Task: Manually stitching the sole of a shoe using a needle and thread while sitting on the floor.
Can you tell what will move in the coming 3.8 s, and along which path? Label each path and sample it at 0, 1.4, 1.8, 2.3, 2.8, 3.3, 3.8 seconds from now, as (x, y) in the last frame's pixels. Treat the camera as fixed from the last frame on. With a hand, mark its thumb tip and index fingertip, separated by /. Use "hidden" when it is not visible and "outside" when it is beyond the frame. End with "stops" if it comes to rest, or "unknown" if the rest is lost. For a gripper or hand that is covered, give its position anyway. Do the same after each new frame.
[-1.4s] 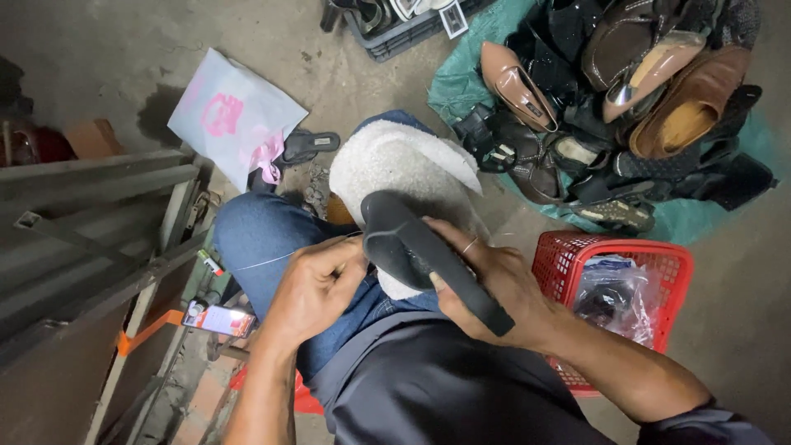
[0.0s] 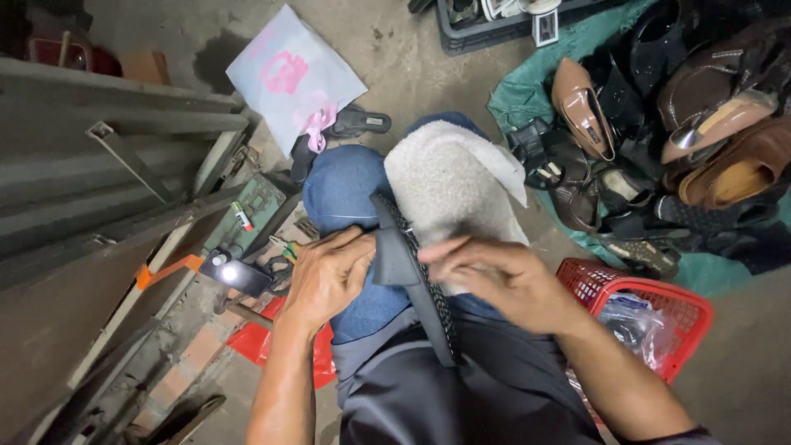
black slide sandal with white stitching: (414, 274) (418, 234) (418, 234) (413, 245) (447, 242) (465, 248) (454, 249)
stitching awl with hooked needle: (361, 240) (323, 232) (347, 222) (310, 242) (366, 222) (389, 231) (349, 235)
white thread: (352, 219) (355, 194) (366, 194) (348, 210) (381, 201) (402, 218) (381, 221)
left hand: (373, 242)/(383, 254) (342, 233)/(326, 251) (354, 220)/(361, 184) (330, 218)/(321, 231) (366, 222)/(369, 198) (396, 235)/(392, 203) (361, 241)/(367, 227)
right hand: (450, 273)/(440, 274) (475, 266)/(459, 262) (485, 282)/(453, 246) (436, 271)/(411, 275) (476, 297)/(461, 222) (494, 308)/(492, 224) (486, 306)/(477, 228)

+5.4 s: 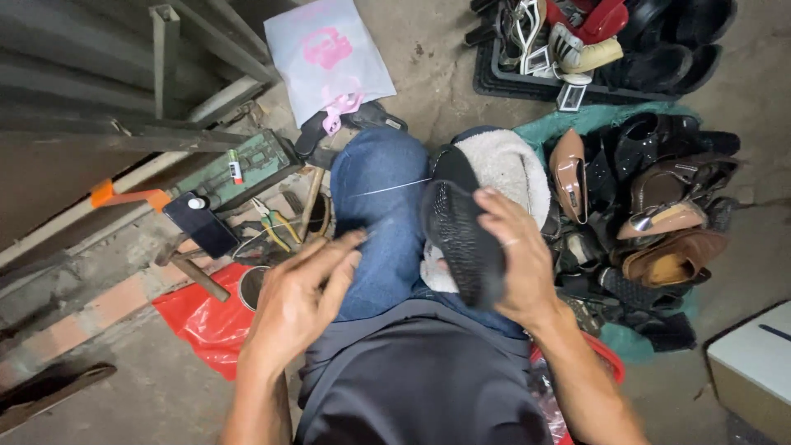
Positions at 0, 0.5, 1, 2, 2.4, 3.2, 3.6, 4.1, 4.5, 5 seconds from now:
black slide sandal with white stitching: (462, 229) (486, 238) (487, 238) (490, 233) (459, 249) (472, 249) (470, 239) (412, 234) stops
stitching awl with hooked needle: (365, 234) (418, 233) (429, 224) (433, 222) (374, 234) (378, 212) (384, 208) (393, 204) (398, 205) hidden
white thread: (395, 187) (395, 187) (395, 187) (395, 187) (395, 187) (395, 187) (395, 187) (457, 205) (452, 205) (444, 201)
left hand: (354, 261)/(367, 244) (430, 242)/(425, 241) (437, 233)/(432, 222) (439, 233)/(433, 236) (390, 237)/(391, 221) (391, 219)/(401, 205) (400, 216)/(404, 199) (408, 198)/(413, 185) (417, 193)/(421, 179) (414, 201)/(420, 176)
right hand: (445, 267)/(478, 216) (463, 268)/(524, 231) (464, 268)/(527, 231) (476, 271)/(536, 211) (444, 297)/(449, 238) (451, 280)/(458, 230) (461, 292)/(468, 231) (485, 210)/(489, 216) (578, 228)/(589, 240) (471, 197)/(470, 200)

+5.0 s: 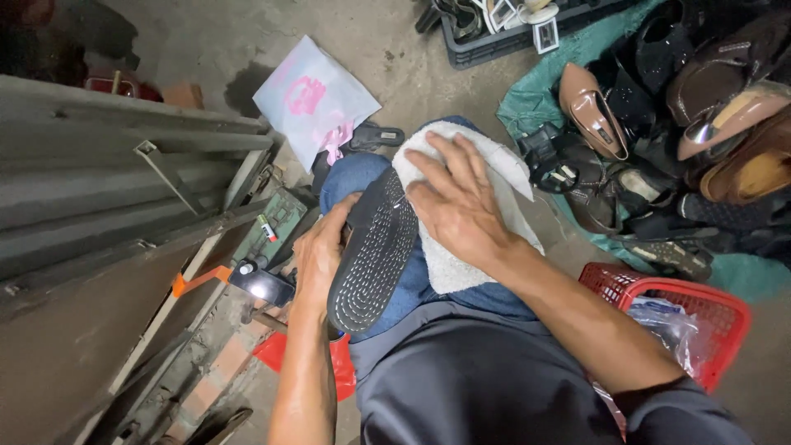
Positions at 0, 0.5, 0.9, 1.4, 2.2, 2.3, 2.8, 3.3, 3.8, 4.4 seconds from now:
black slide sandal with white stitching: (373, 251) (375, 255) (377, 254) (385, 261) (378, 250) (378, 250) (405, 239) (428, 226) (446, 213) (448, 210)
stitching awl with hooked needle: hidden hidden hidden (338, 247) (321, 283) (320, 291) (345, 260) (401, 278) (428, 272) (438, 271)
white thread: (400, 203) (405, 208) (407, 209) (403, 217) (359, 230) (358, 231) (333, 240) stops
left hand: (356, 224)/(358, 197) (363, 231)/(362, 200) (355, 230)/(354, 199) (366, 242)/(340, 232) (338, 267)/(338, 273) (338, 271)/(341, 271) (361, 247)/(363, 237) (413, 264)/(418, 270) (447, 262)/(450, 260) (443, 272)/(450, 251)
right hand: (410, 194)/(414, 195) (419, 223)/(409, 216) (413, 227)/(402, 208) (424, 222)/(404, 221) (453, 301)/(444, 302) (422, 349)/(404, 311) (430, 309)/(420, 253) (461, 260)/(457, 231) (570, 214)/(587, 193) (462, 221)/(452, 223)

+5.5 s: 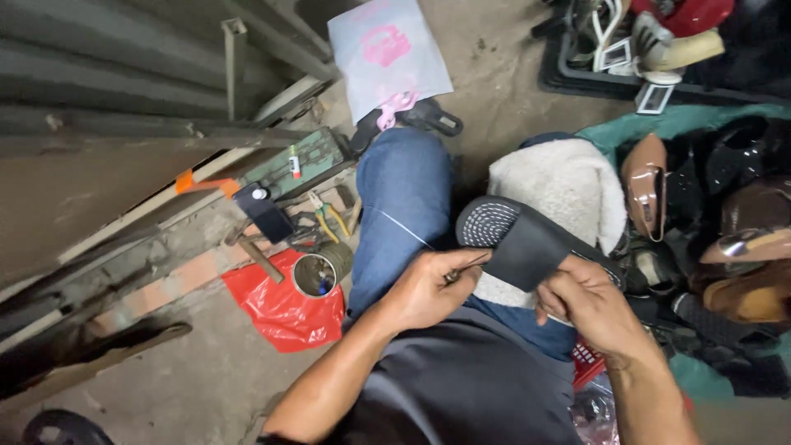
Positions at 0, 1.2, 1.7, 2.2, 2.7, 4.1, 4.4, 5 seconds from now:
black slide sandal with white stitching: (534, 248) (546, 248) (538, 265) (565, 263) (509, 248) (527, 243) (529, 238) (533, 247)
stitching awl with hooked needle: (460, 271) (477, 300) (306, 311) (173, 274) (437, 267) (488, 283) stops
white thread: (405, 229) (422, 238) (433, 297) (330, 255) (469, 240) (409, 256) stops
left hand: (469, 276)/(490, 261) (500, 305)/(528, 274) (352, 311)/(357, 295) (179, 256)/(175, 252) (455, 271)/(450, 236) (493, 283)/(512, 247) (494, 275)/(519, 247) (493, 284)/(515, 255)
right hand: (548, 277)/(537, 288) (567, 353)/(567, 347) (593, 301)/(639, 254) (604, 296)/(626, 283) (514, 305)/(551, 275) (590, 327)/(570, 249) (599, 304)/(581, 291) (566, 328)/(587, 328)

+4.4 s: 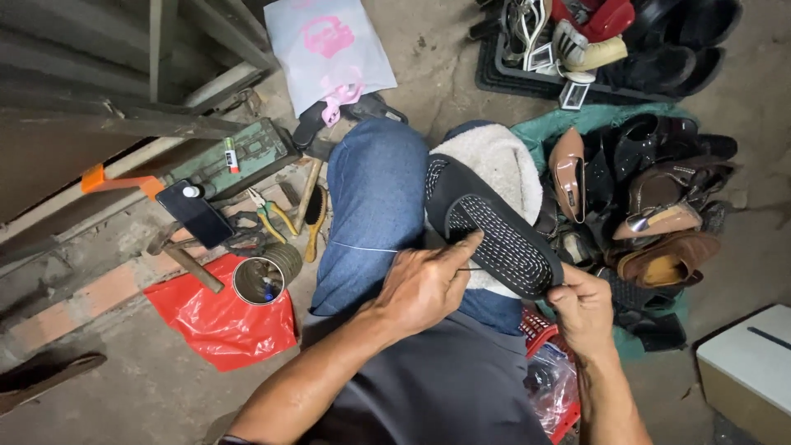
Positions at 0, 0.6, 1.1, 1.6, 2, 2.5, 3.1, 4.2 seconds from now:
black slide sandal with white stitching: (489, 226) (493, 235) (491, 223) (491, 222) (492, 219) (496, 212) (456, 240) (367, 241)
stitching awl with hooked needle: (457, 268) (456, 274) (368, 241) (417, 246) (418, 230) (419, 222) (436, 217) (363, 211)
white thread: (365, 248) (365, 248) (411, 222) (390, 217) (390, 217) (390, 217) hidden (518, 220)
left hand: (458, 262)/(482, 235) (457, 271)/(478, 242) (373, 244)/(387, 218) (425, 261)/(441, 240) (424, 244)/(436, 221) (422, 237)/(436, 218) (411, 241)/(443, 225) (378, 217)/(379, 203)
right hand: (549, 290)/(532, 279) (522, 313)/(538, 313) (503, 259)/(512, 224) (493, 256)/(481, 266) (497, 249)/(479, 267) (498, 244)/(489, 244) (454, 282)/(489, 229) (519, 279)/(520, 277)

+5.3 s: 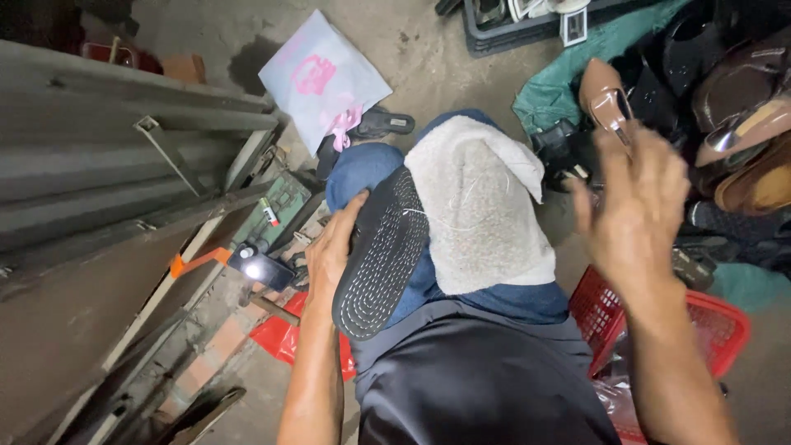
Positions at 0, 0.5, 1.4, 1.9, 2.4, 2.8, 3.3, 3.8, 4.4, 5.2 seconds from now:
black slide sandal with white stitching: (381, 253) (382, 247) (394, 242) (379, 249) (387, 243) (413, 227) (432, 227) (453, 220) (449, 220) (445, 213)
stitching awl with hooked needle: hidden hidden (361, 242) (299, 284) (323, 274) (322, 279) (361, 251) (316, 322) (314, 291) (412, 282)
white thread: (418, 213) (396, 215) (417, 216) (409, 215) (355, 228) (367, 224) (376, 231) (369, 262) (376, 251) (350, 260)
left hand: (373, 240)/(362, 197) (366, 236)/(358, 194) (370, 236)/(364, 187) (339, 270)/(295, 252) (346, 258)/(332, 249) (338, 267)/(339, 259) (363, 245)/(362, 229) (333, 326)/(333, 329) (329, 289)/(308, 266) (408, 269)/(409, 238)
right hand: (557, 175)/(573, 164) (420, 253)/(414, 252) (449, 221)/(431, 221) (436, 219)/(418, 216) (464, 296)/(450, 300) (391, 311)/(379, 257) (423, 300)/(410, 249) (451, 301)/(452, 203) (462, 327)/(471, 219) (652, 197)/(618, 198)

